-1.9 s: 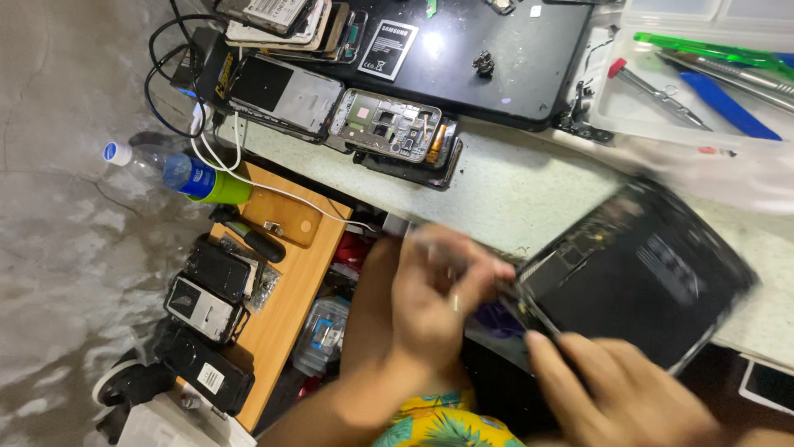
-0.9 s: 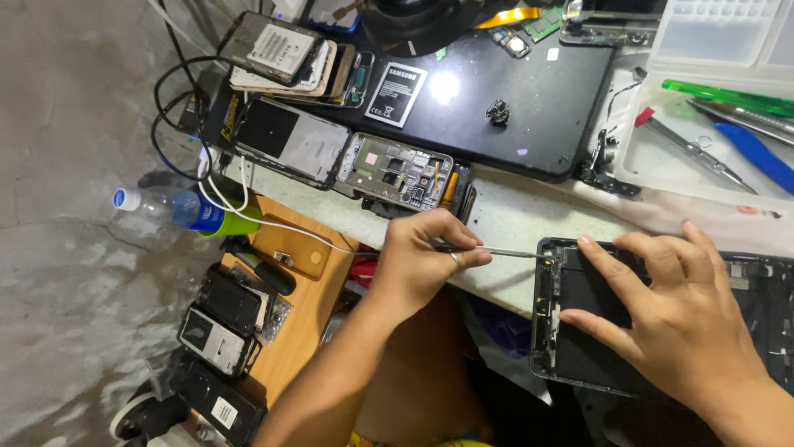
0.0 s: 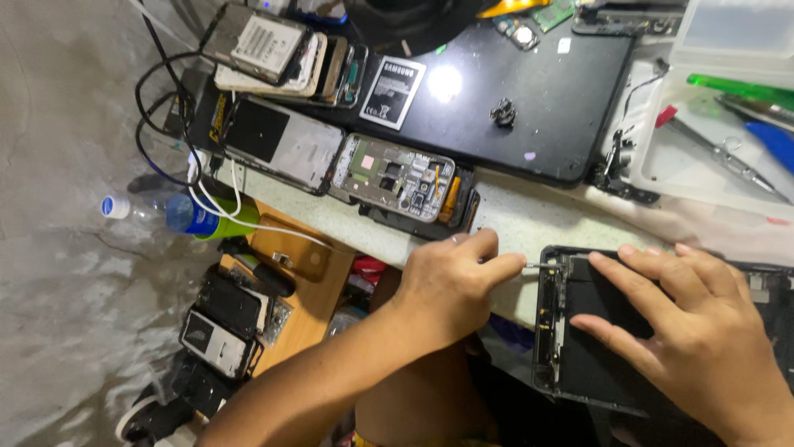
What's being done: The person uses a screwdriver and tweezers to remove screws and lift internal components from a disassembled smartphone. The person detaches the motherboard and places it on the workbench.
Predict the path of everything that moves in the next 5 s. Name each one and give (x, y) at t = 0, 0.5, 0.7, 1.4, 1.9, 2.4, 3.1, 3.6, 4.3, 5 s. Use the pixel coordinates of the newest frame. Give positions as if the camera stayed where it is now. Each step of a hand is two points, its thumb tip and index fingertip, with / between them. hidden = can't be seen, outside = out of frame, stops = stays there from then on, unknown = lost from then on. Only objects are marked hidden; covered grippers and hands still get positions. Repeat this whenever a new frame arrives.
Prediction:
opened black tablet: (666, 333) (672, 335) (675, 336) (674, 338) (683, 347) (687, 347) (667, 359) (669, 362) (663, 355) (662, 356)
thin metal pry tool: (526, 266) (528, 268) (529, 266) (527, 266) (534, 262) (536, 258) (537, 251) (540, 251) (546, 273) (563, 276)
left hand: (487, 277)/(519, 265) (494, 279)/(522, 264) (494, 275)/(524, 262) (500, 279)/(521, 264) (497, 266)/(524, 259) (496, 269)/(529, 257) (499, 255)/(526, 249) (500, 256)/(529, 249) (512, 290)/(527, 268) (546, 298)/(543, 279)
right hand: (590, 316)/(609, 258) (601, 311)/(627, 255) (602, 310)/(653, 248) (603, 308)/(660, 246) (638, 314)/(687, 237) (680, 272)/(696, 260) (681, 267)/(686, 269) (681, 272)/(688, 278) (670, 270)/(685, 273) (671, 273)/(686, 278)

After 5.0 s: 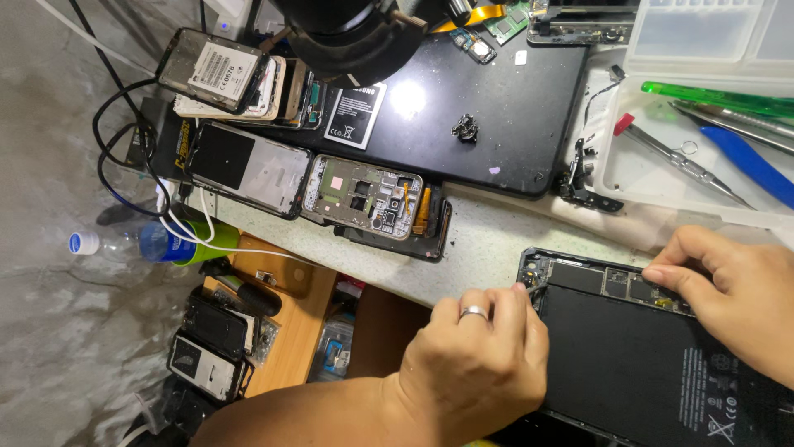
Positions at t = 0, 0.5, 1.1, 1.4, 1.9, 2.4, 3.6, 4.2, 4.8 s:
opened black tablet: (645, 354) (641, 353) (642, 352) (642, 351) (646, 353) (647, 353) (641, 349) (642, 345) (631, 342)
thin metal pry tool: (531, 292) (516, 292) (519, 296) (534, 287) (526, 292) (525, 290) (539, 287) (531, 290) (505, 265)
left hand: (515, 315)/(512, 296) (500, 323)/(505, 299) (495, 325)/(507, 298) (487, 328)/(506, 305) (490, 320)/(508, 304) (493, 319)/(504, 304) (504, 313)/(529, 287) (492, 319)/(507, 308) (473, 287)/(480, 280)
right hand: (648, 269)/(664, 273) (652, 272)/(658, 271) (657, 268)/(663, 268) (647, 264)/(651, 260) (652, 267)/(658, 264) (652, 267)/(663, 268) (650, 266)/(653, 272) (656, 271)/(653, 265) (580, 299)/(590, 252)

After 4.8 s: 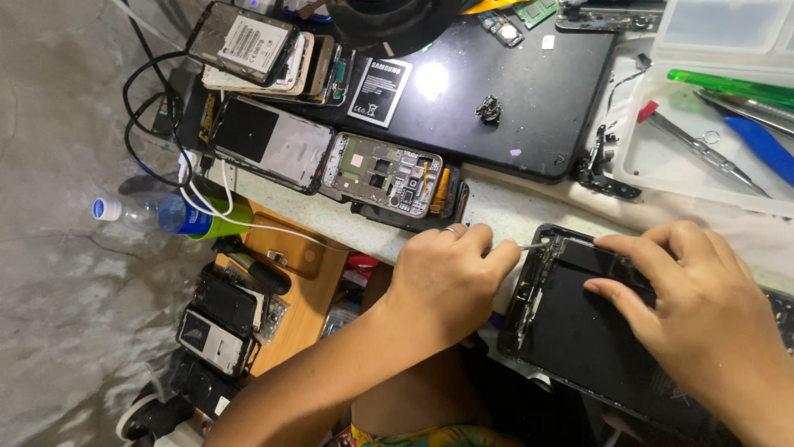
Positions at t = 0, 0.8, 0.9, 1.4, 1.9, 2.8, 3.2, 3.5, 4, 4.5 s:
opened black tablet: (645, 329) (648, 330) (650, 330) (650, 332) (657, 336) (634, 338) (622, 336) (627, 344) (637, 350) (631, 347)
thin metal pry tool: (524, 247) (516, 235) (539, 231) (543, 224) (540, 217) (530, 211) (520, 208) (511, 201) (516, 212) (519, 215)
left hand: (490, 268)/(498, 261) (541, 260)/(532, 254) (558, 261)/(550, 255) (553, 267)/(539, 260) (553, 261)/(546, 260) (547, 261)/(533, 260) (543, 250)/(529, 255) (532, 242)/(519, 251) (538, 252)/(517, 258) (540, 251)/(518, 257)
right hand: (595, 286)/(609, 239) (600, 279)/(606, 246) (599, 276)/(609, 244) (596, 275)/(609, 243) (597, 276)/(612, 247) (626, 308)/(640, 232) (695, 286)/(701, 285) (680, 268)/(672, 272) (678, 268)/(670, 269) (682, 271)/(670, 264)

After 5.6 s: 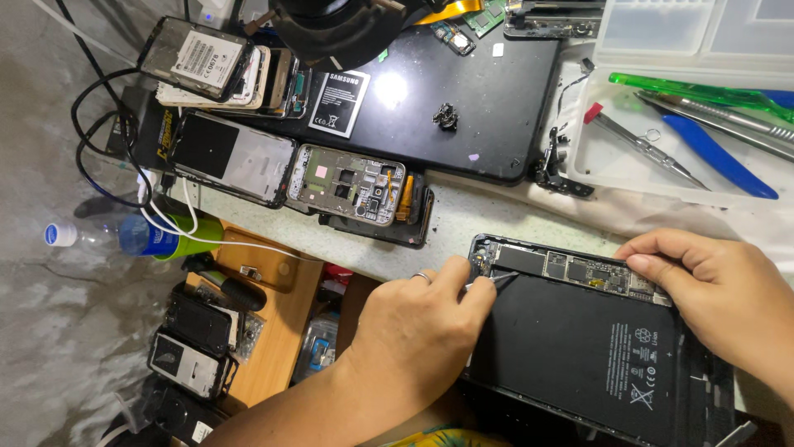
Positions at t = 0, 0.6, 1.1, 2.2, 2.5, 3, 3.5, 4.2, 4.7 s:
opened black tablet: (598, 339) (590, 341) (587, 339) (572, 334) (574, 335) (565, 331) (577, 324) (590, 342) (585, 338)
thin metal pry tool: (490, 281) (547, 292) (560, 296) (579, 293) (580, 294) (564, 290) (573, 279) (573, 294) (579, 288)
left hand: (467, 307)/(469, 303) (516, 323)/(531, 311) (546, 329)/(544, 325) (554, 319)/(554, 318) (566, 322)/(559, 327) (542, 318)/(544, 314) (536, 312)/(546, 306) (551, 328)/(547, 326) (552, 318)/(545, 326)
right hand: (632, 259)/(624, 261) (632, 264)/(622, 261) (628, 265)/(619, 263) (625, 263)/(623, 259) (629, 264)/(626, 264) (622, 263)/(616, 260) (670, 247)/(652, 234) (664, 251)/(638, 241) (661, 251)/(634, 251)

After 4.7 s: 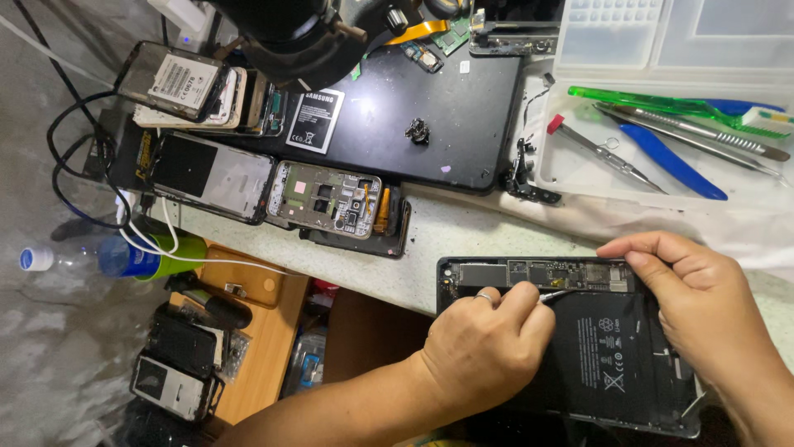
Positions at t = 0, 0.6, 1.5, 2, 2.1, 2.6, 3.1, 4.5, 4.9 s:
opened black tablet: (564, 344) (564, 339) (562, 339) (564, 333) (565, 335) (561, 331) (555, 324) (547, 318) (548, 318)
thin metal pry tool: (551, 296) (560, 299) (563, 299) (570, 295) (570, 297) (562, 290) (555, 283) hidden hidden
left hand: (527, 326)/(521, 334) (545, 332)/(530, 338) (545, 328)/(543, 316) (551, 328)/(535, 330) (552, 325)/(544, 326) (572, 326)/(544, 332) (537, 309)/(536, 307) (553, 309)/(540, 313) (553, 303)/(542, 304)

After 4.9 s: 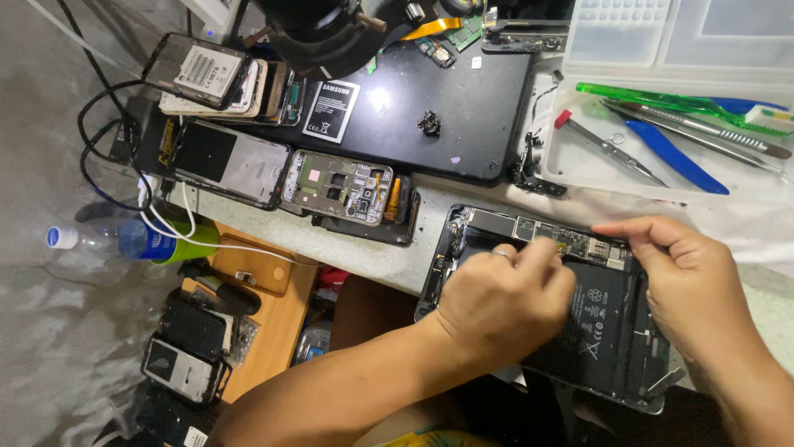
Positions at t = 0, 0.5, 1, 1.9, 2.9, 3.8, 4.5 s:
opened black tablet: (550, 304) (554, 311) (562, 318) (560, 317) (557, 290) stops
thin metal pry tool: hidden hidden hidden (568, 270) (561, 250) (562, 256) hidden
left hand: (554, 283)/(544, 284) (538, 279)/(536, 272) (526, 289)/(535, 284) (554, 292)/(546, 296) (545, 276)/(544, 276) (549, 281)/(539, 289) (555, 273)/(556, 271)
right hand: (630, 235)/(602, 234) (631, 236)/(602, 238) (646, 235)/(614, 235) (686, 208)/(616, 248) (611, 283)/(666, 210) (604, 284)/(663, 221) (607, 283)/(665, 214)

